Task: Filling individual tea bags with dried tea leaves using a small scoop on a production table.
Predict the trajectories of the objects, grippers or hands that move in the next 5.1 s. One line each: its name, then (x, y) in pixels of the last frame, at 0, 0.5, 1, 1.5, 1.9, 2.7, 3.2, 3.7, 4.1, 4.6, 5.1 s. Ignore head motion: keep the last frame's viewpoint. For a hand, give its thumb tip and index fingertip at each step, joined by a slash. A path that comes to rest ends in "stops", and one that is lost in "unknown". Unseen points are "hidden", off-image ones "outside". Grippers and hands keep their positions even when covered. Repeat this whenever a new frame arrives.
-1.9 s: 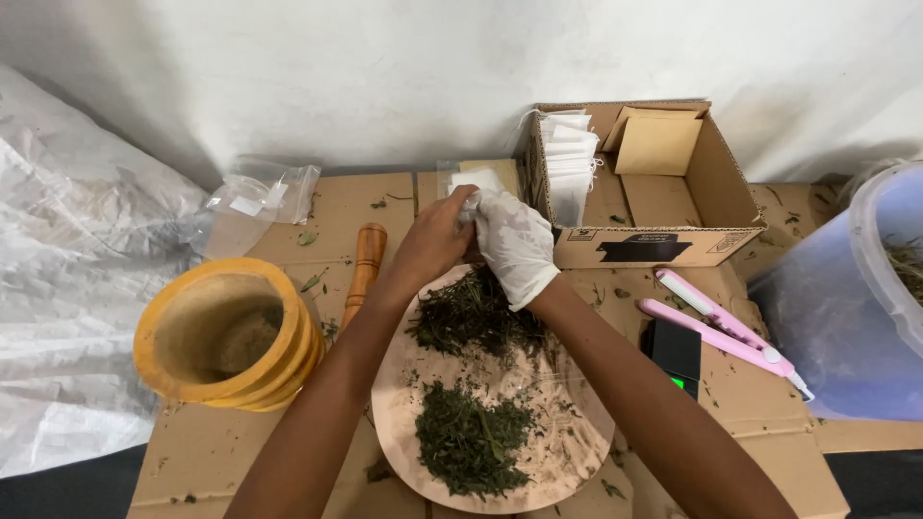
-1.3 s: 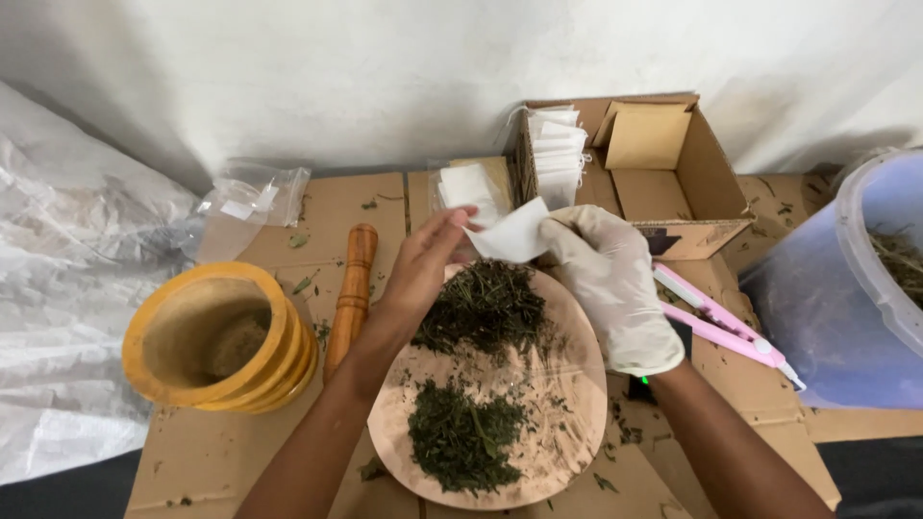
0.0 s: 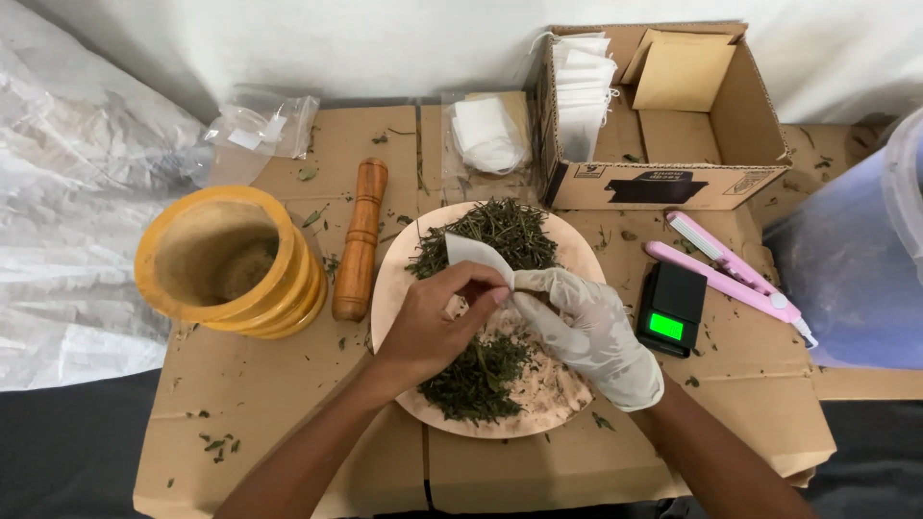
white empty tea bag: (480, 259) (508, 267) (509, 271) (511, 273) (509, 285) (498, 300) (502, 294) (497, 302) (506, 309) (515, 322) (513, 318)
left hand: (506, 289)/(510, 288) (505, 297)/(506, 288) (498, 291)/(507, 282) (496, 293)/(505, 282) (494, 289)/(499, 283) (496, 290)/(502, 276) (499, 282)/(507, 276) (498, 278)/(509, 274) (505, 287)/(521, 279) (507, 311)/(532, 298) (532, 343)/(524, 290)
right hand: (540, 298)/(506, 279) (511, 308)/(513, 285) (515, 293)/(511, 280) (502, 295)/(509, 279) (526, 285)/(513, 286) (549, 289)/(541, 280) (522, 295)/(509, 272) (515, 308)/(512, 279) (520, 310)/(511, 305) (506, 317)/(494, 308) (528, 333)/(507, 329)

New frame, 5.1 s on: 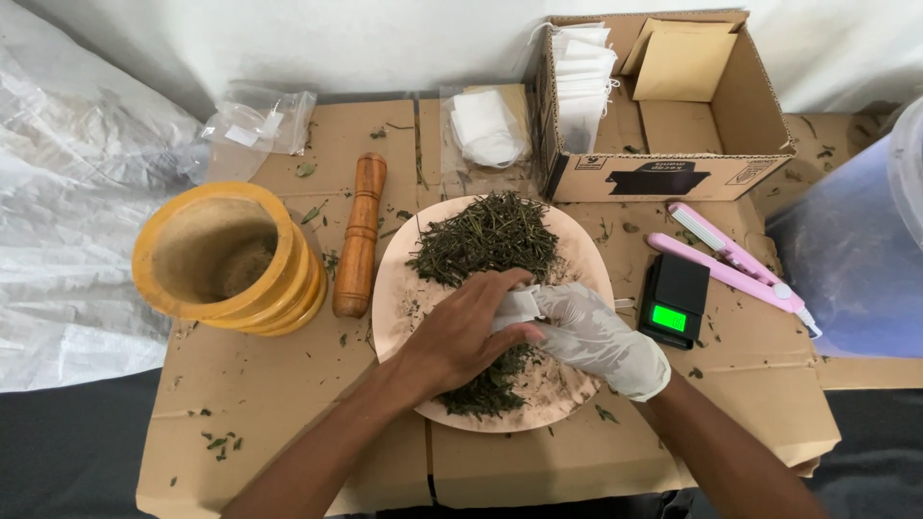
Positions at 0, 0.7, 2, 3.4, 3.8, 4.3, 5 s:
white empty tea bag: (515, 308) (476, 260) (446, 285) (459, 292) stops
clear plastic spoon: hidden (565, 304) (554, 267) (562, 295) (559, 296) (562, 290) (536, 300)
left hand: (535, 334)/(525, 280) (487, 276)/(487, 246) (457, 301)/(455, 260) (471, 309)/(466, 263) stops
right hand: (530, 324)/(509, 320) (560, 324)/(557, 291) (584, 246)/(566, 238) (550, 267)/(550, 283) (547, 280)/(545, 291) (568, 263)/(568, 274) (546, 265)/(534, 276)

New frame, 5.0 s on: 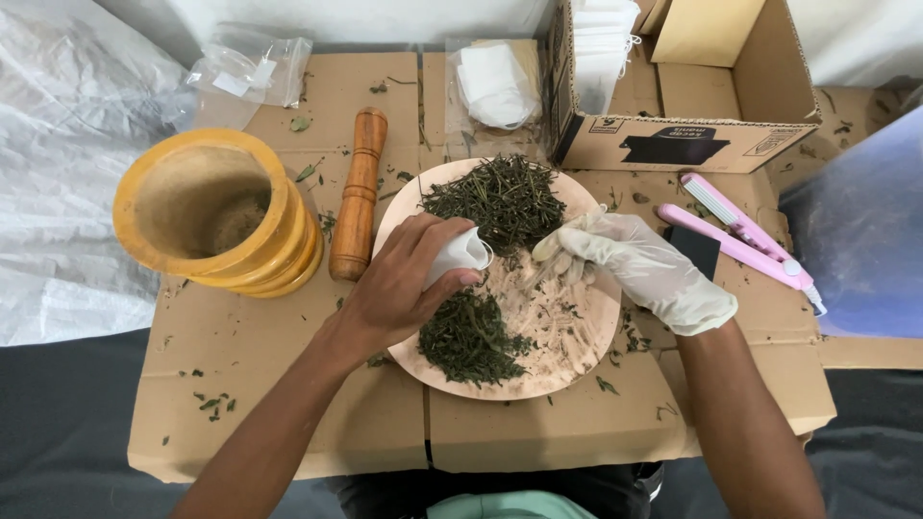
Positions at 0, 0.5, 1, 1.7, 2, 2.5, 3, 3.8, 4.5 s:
white empty tea bag: (460, 255) (464, 254) (468, 259) (457, 258) (451, 258) (443, 255) (444, 252) (451, 249) (443, 246)
clear plastic spoon: (545, 268) (581, 229) (557, 230) (511, 222) (505, 224) (499, 227) (518, 214) (485, 235) (557, 235)
left hand: (474, 274)/(471, 224) (481, 286)/(471, 216) (491, 290)/(481, 219) (487, 283)/(476, 223) (482, 278)/(472, 222) (474, 276)/(467, 220) (471, 272)/(468, 205) (467, 269)/(467, 206) (468, 265)/(453, 210)
right hand: (557, 231)/(543, 243) (604, 182)/(595, 193) (585, 197)/(573, 207) (525, 182)/(515, 188) (526, 186)/(513, 195) (512, 199)/(502, 205) (550, 187)/(527, 186) (504, 239)/(487, 212) (579, 195)/(560, 225)

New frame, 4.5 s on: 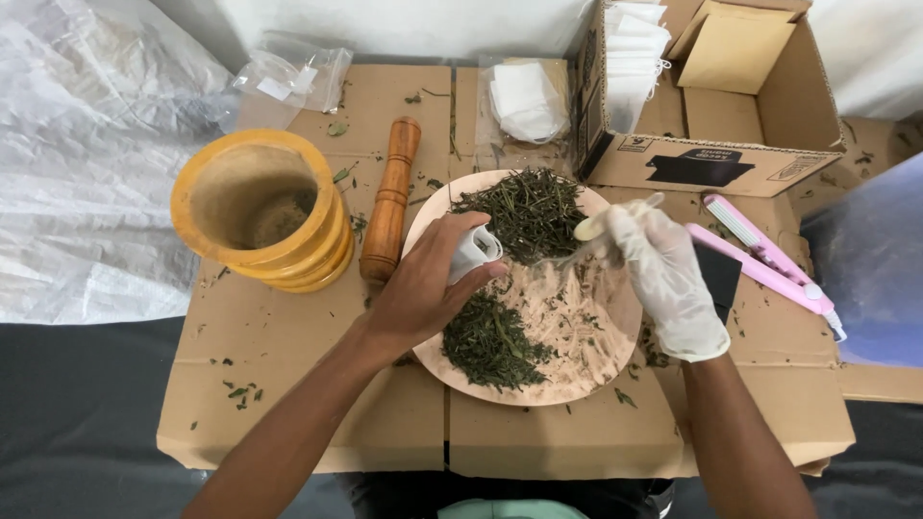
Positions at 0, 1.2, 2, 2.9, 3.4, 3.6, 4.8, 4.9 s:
white empty tea bag: (475, 252) (481, 259) (483, 261) (493, 269) (492, 261) stops
clear plastic spoon: (586, 248) (583, 265) (555, 284) (594, 243) (551, 261) (599, 253) (558, 299) (575, 287)
left hand: (499, 272)/(486, 218) (504, 277)/(497, 224) (511, 295)/(498, 222) (519, 301)/(507, 227) (506, 286)/(504, 229) (502, 273)/(499, 219) stops
right hand: (610, 210)/(588, 238) (573, 229)/(567, 250) (558, 241)/(547, 265) (640, 199)/(612, 222) (585, 264)/(575, 237) (657, 216)/(619, 234) (576, 249)/(573, 274) (583, 249)/(577, 278)

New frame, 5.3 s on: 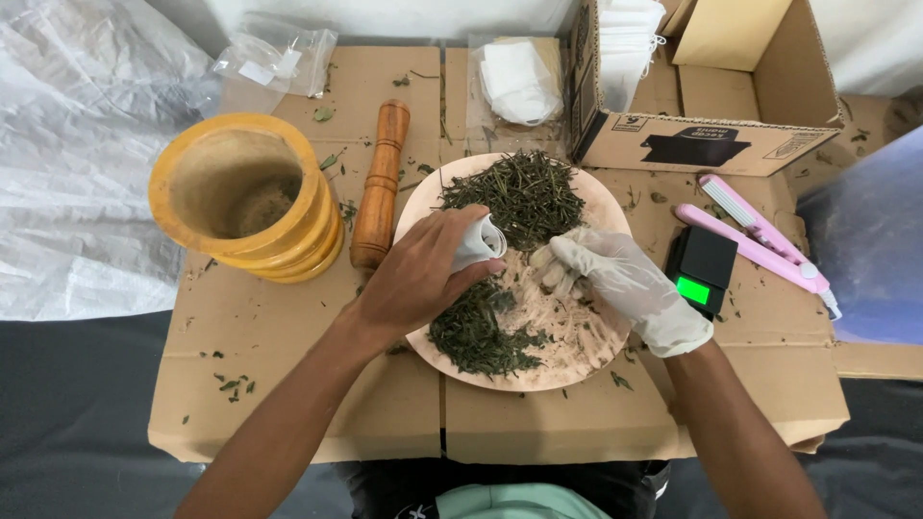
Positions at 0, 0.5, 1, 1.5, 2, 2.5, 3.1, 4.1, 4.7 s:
white empty tea bag: (480, 242) (477, 244) (489, 263) (486, 258) (484, 259) (483, 252) (486, 255) (482, 255) (480, 262)
clear plastic spoon: (539, 277) (547, 267) (566, 250) (570, 250) (582, 243) (593, 239) (584, 194) (543, 216) (517, 223)
left hand: (504, 268)/(490, 209) (498, 270)/(486, 208) (513, 320)/(505, 223) (510, 311)/(502, 218) (507, 309)/(502, 221) (505, 291)/(497, 216) (506, 295)/(497, 221) (506, 285)/(503, 218) (505, 289)/(501, 227)
right hand: (540, 235)/(534, 258) (560, 231)/(548, 256) (587, 209)/(575, 232) (597, 206)/(585, 222) (608, 210)/(593, 225) (626, 201)/(619, 205) (648, 148)/(618, 162) (565, 171)/(556, 190) (524, 189)/(513, 204)

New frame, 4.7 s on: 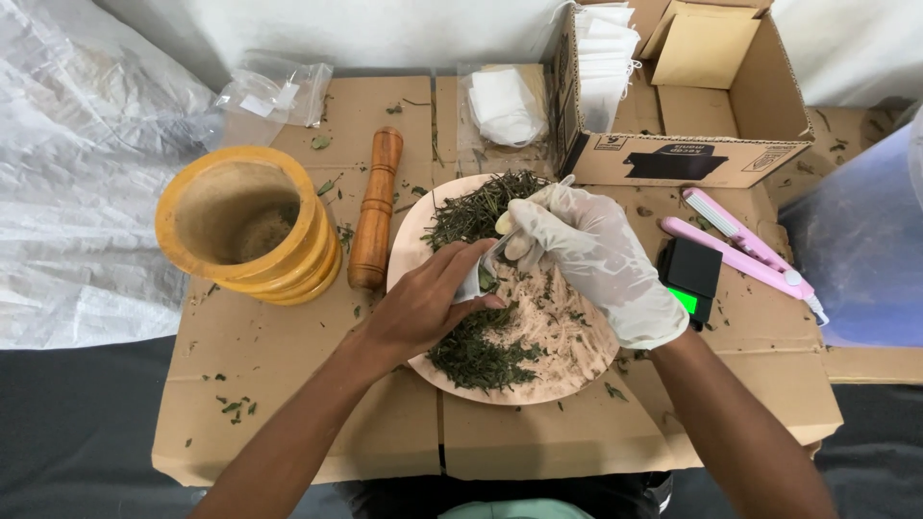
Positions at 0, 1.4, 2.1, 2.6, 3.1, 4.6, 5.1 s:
clear plastic spoon: (505, 241) (578, 213) (573, 228) (559, 227) (517, 237) (515, 246) (494, 257)
left hand: (498, 304)/(492, 244) (497, 297)/(481, 269) (501, 309)/(483, 267) (500, 306)/(484, 254) (495, 296)/(489, 244) (505, 306)/(491, 235) (504, 302)/(485, 236)
right hand: (510, 208)/(501, 222) (612, 159)/(586, 195) (608, 165)/(584, 195) (592, 165)/(570, 198) (524, 190)/(523, 213) (529, 197)/(519, 233) (507, 229)/(492, 241)

